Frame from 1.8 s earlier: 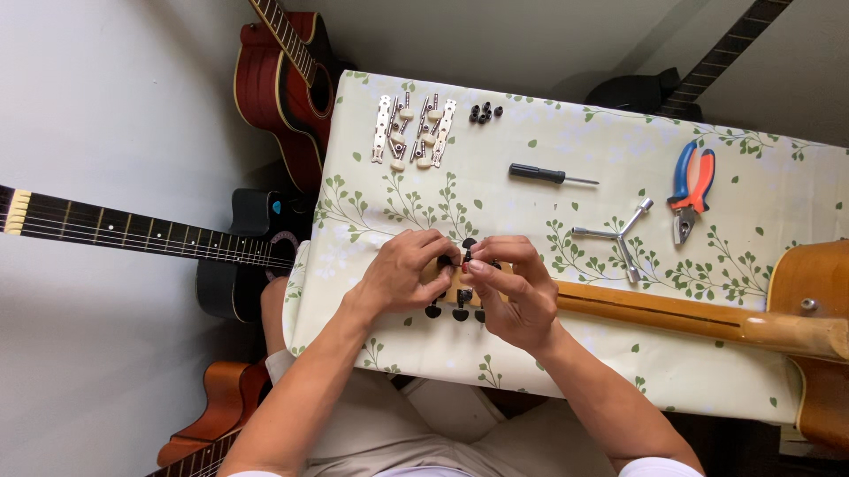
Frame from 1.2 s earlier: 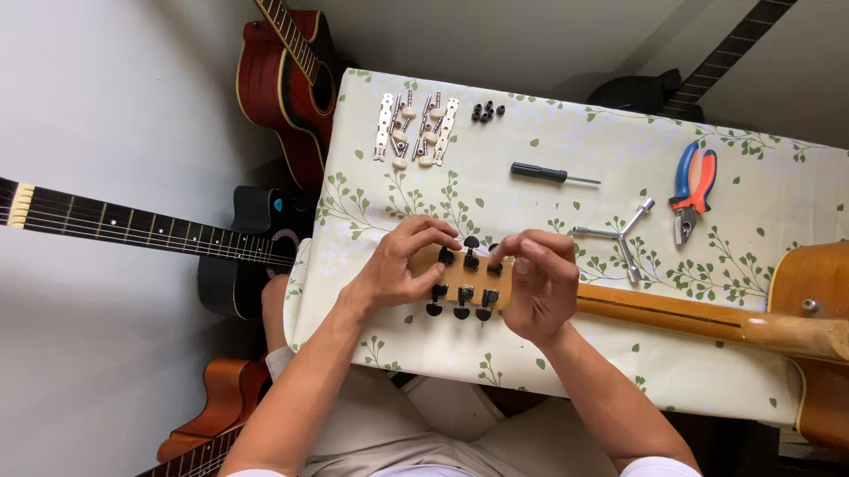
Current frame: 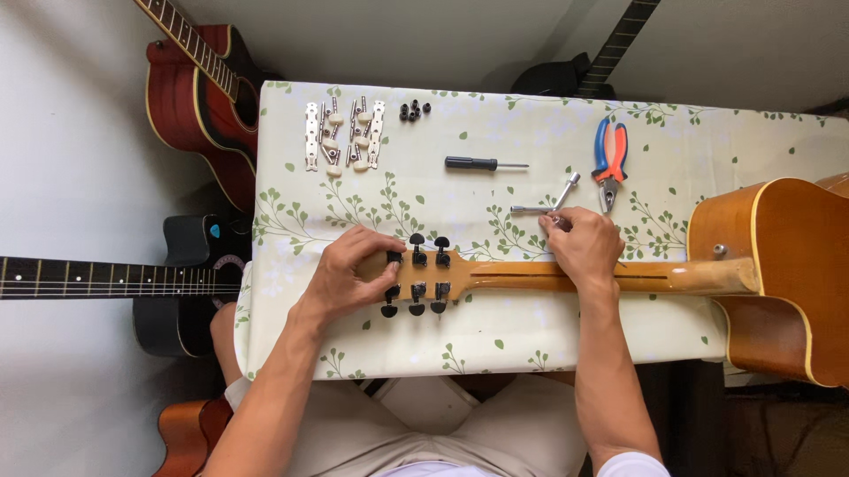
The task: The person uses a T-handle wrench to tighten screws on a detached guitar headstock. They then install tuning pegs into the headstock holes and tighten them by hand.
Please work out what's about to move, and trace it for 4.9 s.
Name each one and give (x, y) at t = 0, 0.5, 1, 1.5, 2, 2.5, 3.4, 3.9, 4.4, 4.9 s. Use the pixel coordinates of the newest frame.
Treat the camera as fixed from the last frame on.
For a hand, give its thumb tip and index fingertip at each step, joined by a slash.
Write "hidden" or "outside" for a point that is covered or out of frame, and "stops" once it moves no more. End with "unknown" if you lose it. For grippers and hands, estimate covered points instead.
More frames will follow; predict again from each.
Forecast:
black tuning peg: (394, 256) (391, 253) (391, 252) (386, 243) (384, 236) (385, 236) (446, 120) (420, 127) (428, 123) (428, 123)
small clear screwdriver with red collar: (560, 221) (560, 221) (552, 222) (552, 249) (538, 262) (492, 286) (458, 171) (442, 116) (449, 234) (453, 250)
left hand: (397, 265)/(405, 249) (394, 260)/(400, 247) (392, 258)/(398, 243) (389, 250)/(395, 234) (383, 244)/(391, 226) (385, 241)/(391, 225) (386, 244)/(387, 238) (385, 247)/(387, 245) (401, 277)/(412, 253) (405, 267)/(418, 254)
right hand: (551, 222)/(552, 218) (550, 223)/(550, 215) (544, 220)/(546, 220) (534, 251)/(531, 243) (518, 266)/(516, 260) (461, 272)/(456, 267) (455, 125)/(449, 119) (424, 128)/(432, 117) (448, 227)/(440, 207) (451, 248)/(450, 236)

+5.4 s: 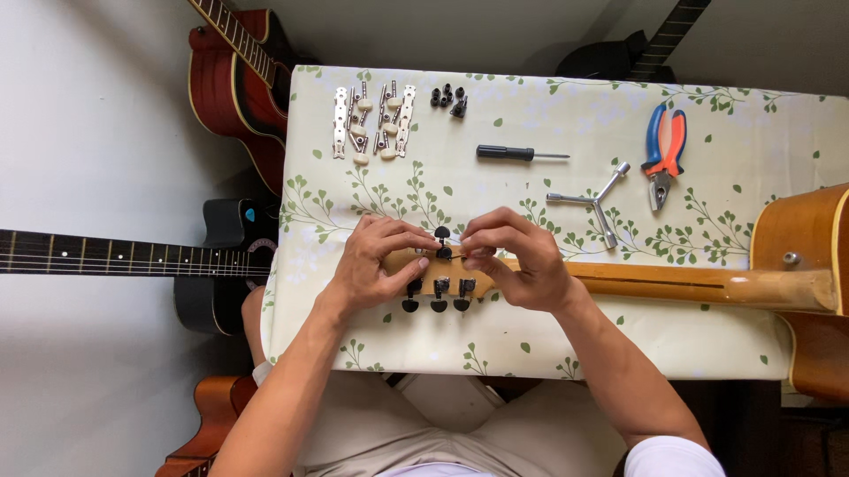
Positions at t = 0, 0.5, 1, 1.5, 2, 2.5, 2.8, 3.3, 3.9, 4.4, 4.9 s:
left hand: (428, 262)/(440, 250) (429, 263)/(442, 252) (455, 267)/(456, 255) (450, 266)/(456, 263) (448, 267)/(448, 259) (448, 262)/(452, 256) stops
right hand: (462, 257)/(461, 245) (466, 263)/(472, 249) (469, 263)/(468, 256) (462, 264)/(465, 258) (461, 269)/(454, 258) (459, 273)/(466, 255) (468, 261)/(462, 255) (467, 271)/(468, 258) (472, 255)/(482, 242) (469, 257)/(468, 248) (472, 259)/(467, 255)

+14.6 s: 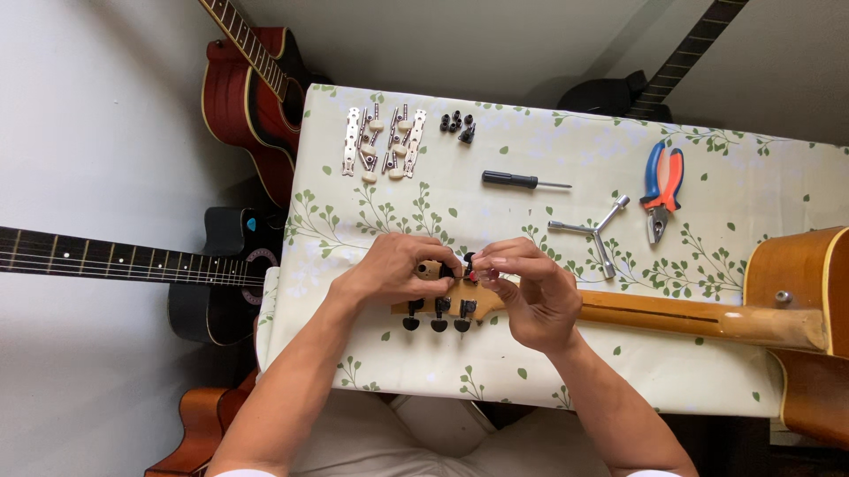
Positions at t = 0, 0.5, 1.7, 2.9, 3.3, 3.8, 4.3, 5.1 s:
black tuning peg: (446, 270) (446, 270) (446, 270) (446, 266) (447, 268) (449, 266) (440, 248) (455, 246)
small clear screwdriver with red collar: (479, 274) (476, 273) (473, 274) (473, 286) (483, 284) (481, 283) (496, 312) (495, 284)
left hand: (454, 280)/(455, 274) (454, 279)/(456, 273) (455, 278)/(457, 272) (445, 280)/(456, 257) (447, 281)/(454, 266) (449, 278)/(455, 263) (452, 261)/(455, 245) (451, 241)/(453, 248)
right hand: (486, 278)/(486, 267) (482, 278)/(481, 269) (479, 278)/(474, 267) (460, 282)/(463, 284) (470, 285)/(469, 276) (463, 279)/(466, 276) (490, 322)/(491, 320) (464, 251)/(457, 249)

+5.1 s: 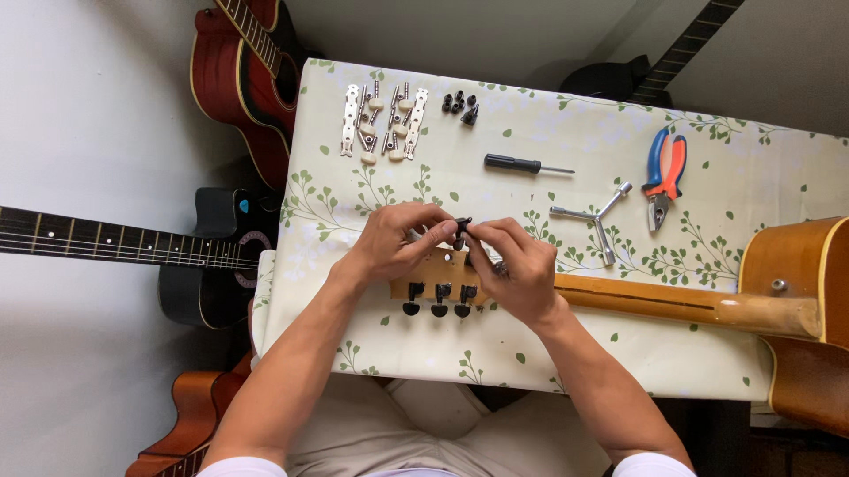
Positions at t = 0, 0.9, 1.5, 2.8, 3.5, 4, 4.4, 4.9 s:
black tuning peg: (460, 228) (477, 122) (487, 122) stops
small clear screwdriver with red collar: (499, 268) (516, 125) (542, 252) (512, 269) (517, 268) (509, 262) stops
left hand: (456, 223)/(456, 230) (448, 227)/(445, 231) (454, 251)/(462, 238) (464, 257)/(472, 239) (477, 276)/(484, 268) stops
right hand: (468, 234)/(461, 231) (492, 123)/(494, 107) (531, 249)/(536, 244) (500, 279)/(509, 274) (514, 277)/(519, 264) (513, 272)/(513, 269) (509, 279)/(520, 272) (522, 268)/(519, 267)

